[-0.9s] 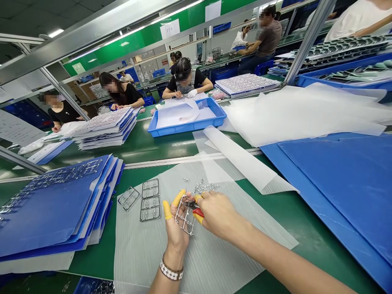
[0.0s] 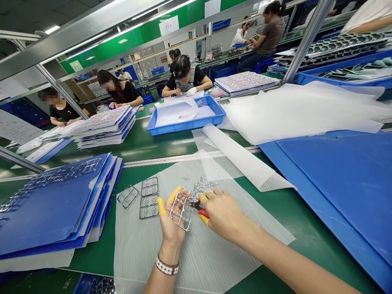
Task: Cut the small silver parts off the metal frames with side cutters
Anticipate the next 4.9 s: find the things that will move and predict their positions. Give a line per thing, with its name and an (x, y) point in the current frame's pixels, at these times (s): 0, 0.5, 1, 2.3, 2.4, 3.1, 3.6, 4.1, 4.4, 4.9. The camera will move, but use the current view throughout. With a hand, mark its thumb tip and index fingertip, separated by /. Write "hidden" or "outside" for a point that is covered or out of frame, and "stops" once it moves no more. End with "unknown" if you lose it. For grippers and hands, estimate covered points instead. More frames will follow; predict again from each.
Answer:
red-handled side cutters: (201, 209) (198, 211) (198, 211) (192, 222) (192, 221) (205, 205) (182, 247) (188, 218) stops
left hand: (162, 196)/(180, 189) (162, 196)/(179, 190) (161, 196)/(180, 189) (158, 196)/(177, 188) (157, 196)/(177, 187) (191, 234)/(173, 199) (160, 197)/(178, 190) (159, 203)/(179, 193) (160, 203)/(179, 193) (162, 205)/(180, 193)
right hand: (202, 210)/(204, 205) (202, 212)/(204, 208) (202, 212)/(203, 207) (197, 223)/(197, 219) (199, 223)/(198, 220) (193, 209)/(197, 207) (189, 239)/(175, 227) (186, 220)/(188, 214) (186, 221)/(189, 215) (189, 220)/(192, 216)

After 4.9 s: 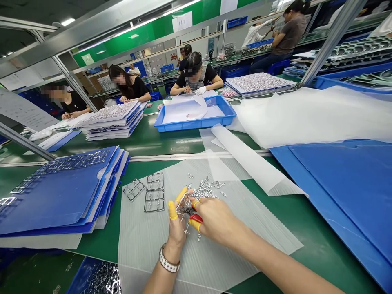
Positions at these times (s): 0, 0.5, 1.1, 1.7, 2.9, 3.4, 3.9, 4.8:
red-handled side cutters: (194, 214) (198, 206) (198, 206) (200, 212) (213, 222) (216, 223) (218, 222) (199, 246)
silver metal frame: (186, 211) (185, 213) (185, 213) (179, 211) (151, 230) hidden hidden hidden
left hand: (169, 199)/(187, 190) (166, 198)/(187, 190) (169, 199)/(187, 191) (159, 195)/(182, 188) (124, 219)/(151, 203) unknown
right hand: (195, 217)/(198, 213) (197, 208)/(202, 205) (196, 208)/(201, 205) (201, 215)/(206, 211) (216, 223)/(214, 220) (213, 226)/(210, 218) (212, 224)/(208, 213) (204, 239)/(196, 239)

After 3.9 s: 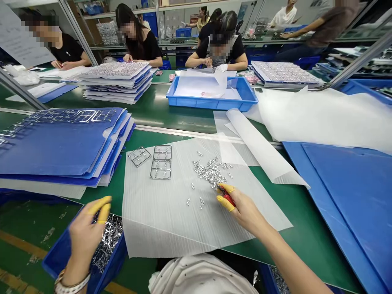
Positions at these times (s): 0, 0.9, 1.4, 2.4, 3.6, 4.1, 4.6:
red-handled side cutters: (226, 196) (203, 212) (222, 192) (209, 186) (212, 181) (209, 183) (206, 185)
small silver part: hidden hidden (186, 190) (200, 186) (199, 184) stops
left hand: (123, 208)/(122, 197) (186, 199)/(192, 201) (184, 189)/(184, 186) (202, 185)/(199, 184) (198, 183)/(193, 180) (198, 184)/(194, 181) (196, 185)/(192, 183)
right hand: (220, 196)/(217, 187) (208, 208)/(200, 207) (213, 194)/(211, 191) (206, 190)/(202, 176) (203, 184)/(204, 170) (202, 186)/(202, 170) (199, 187)/(198, 172)

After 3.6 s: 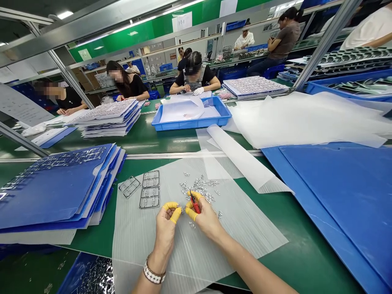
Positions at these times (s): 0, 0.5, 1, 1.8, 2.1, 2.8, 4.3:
red-handled side cutters: (195, 203) (192, 206) (190, 208) (200, 216) (199, 217) (198, 218) (199, 209)
small silver part: (183, 208) (182, 209) (180, 210) (186, 212) (185, 213) (185, 214) (190, 215)
left hand: (181, 208)/(178, 205) (181, 209)/(179, 206) (179, 211)/(177, 209) (184, 213)/(182, 208) (183, 214)/(181, 209) (183, 214)/(181, 210) (189, 219)/(190, 213)
right hand: (187, 208)/(188, 193) (185, 210)/(184, 193) (183, 212)/(182, 195) (206, 219)/(200, 215) (205, 219)/(196, 213) (203, 220)/(196, 214) (193, 214)/(191, 206)

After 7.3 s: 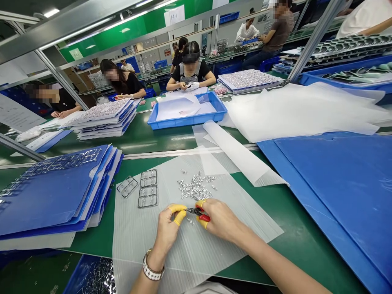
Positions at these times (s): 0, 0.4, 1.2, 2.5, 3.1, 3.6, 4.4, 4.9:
red-handled side cutters: (200, 214) (201, 215) (207, 209) (215, 220) (214, 222) (213, 223) (207, 214) (216, 215)
left hand: (185, 211)/(187, 209) (186, 212)/(188, 209) (185, 209)/(185, 208) (188, 222)/(192, 218) (188, 219)/(190, 220) (190, 220)/(193, 219) (185, 206)/(186, 207) (161, 200)/(165, 196)
right hand: (203, 215)/(200, 214) (204, 216)/(199, 212) (208, 212)/(208, 214) (213, 220)/(208, 215) (216, 223)/(208, 217) (216, 224)/(208, 217) (210, 216)/(202, 208) (211, 217)/(207, 209)

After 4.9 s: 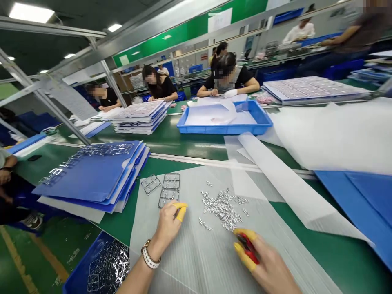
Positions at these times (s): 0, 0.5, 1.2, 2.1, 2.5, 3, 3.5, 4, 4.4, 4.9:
red-handled side cutters: (246, 245) (232, 238) (214, 230) (203, 225) (236, 251) (197, 244) (206, 221) (207, 212) (217, 236) (208, 238)
silver metal frame: (168, 198) (171, 200) (161, 210) (193, 218) (187, 222) (167, 210) (180, 219) (184, 222) (172, 213) (181, 219)
left hand: (183, 207)/(187, 204) (163, 193)/(162, 194) (158, 196)/(159, 192) (191, 208)/(187, 195) (182, 206)/(181, 202) (161, 200)/(160, 196) (169, 205)/(172, 205) (163, 205)/(184, 197) (152, 202)/(176, 195) (167, 203)/(187, 200)

